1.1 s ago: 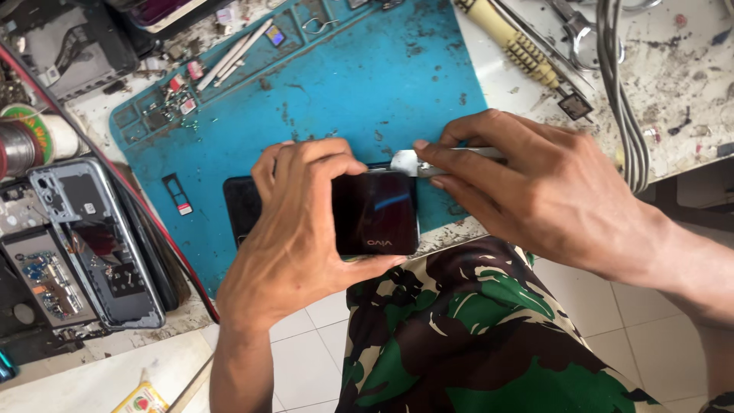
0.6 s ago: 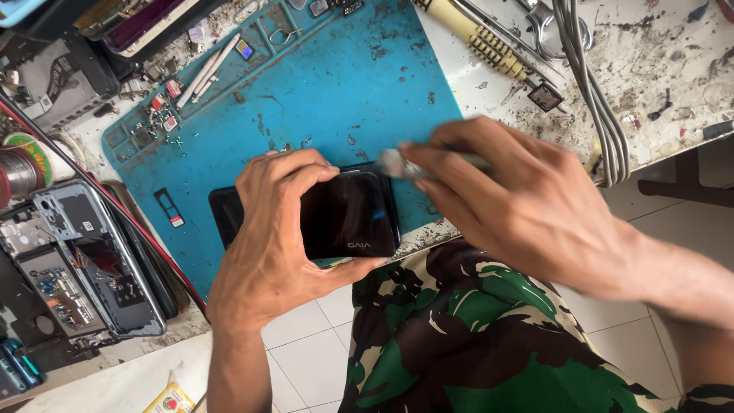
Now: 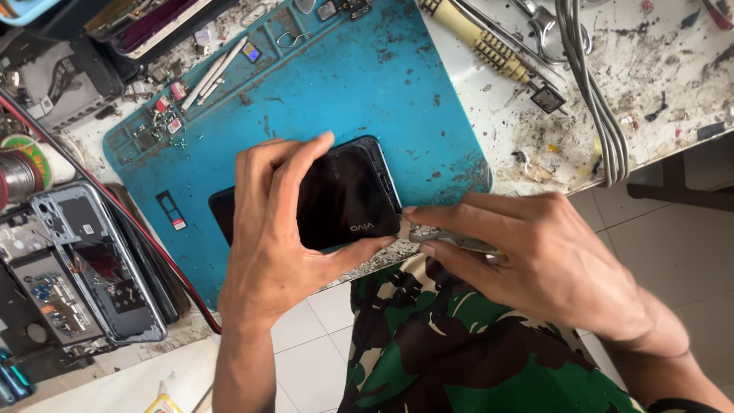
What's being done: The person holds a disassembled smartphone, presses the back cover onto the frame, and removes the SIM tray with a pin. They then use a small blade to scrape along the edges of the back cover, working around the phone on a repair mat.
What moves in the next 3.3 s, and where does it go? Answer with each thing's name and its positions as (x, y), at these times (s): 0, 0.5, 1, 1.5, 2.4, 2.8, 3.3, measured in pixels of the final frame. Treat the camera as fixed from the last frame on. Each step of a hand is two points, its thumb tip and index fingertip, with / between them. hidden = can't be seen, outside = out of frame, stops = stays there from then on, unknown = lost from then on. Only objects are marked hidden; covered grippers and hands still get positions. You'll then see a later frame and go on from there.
dark Vivo smartphone with loose back cover: (312, 201) (263, 204) (212, 214) (204, 269) (252, 297) (251, 306) (250, 305)
small metal blade tool: (450, 239) (373, 238) (361, 205) (312, 242) (347, 281) (364, 259) (379, 237)
left hand: (387, 240)/(327, 142) (351, 251)/(172, 208) (329, 245)/(198, 237) (292, 273)/(199, 280) (289, 350)/(256, 357) (278, 369)/(263, 343) (293, 376)/(247, 291)
right hand: (430, 249)/(412, 208) (376, 239)/(382, 215) (343, 212)/(342, 189) (339, 242)/(313, 245) (331, 299)/(314, 298) (363, 251)/(351, 248) (365, 256)/(338, 254)

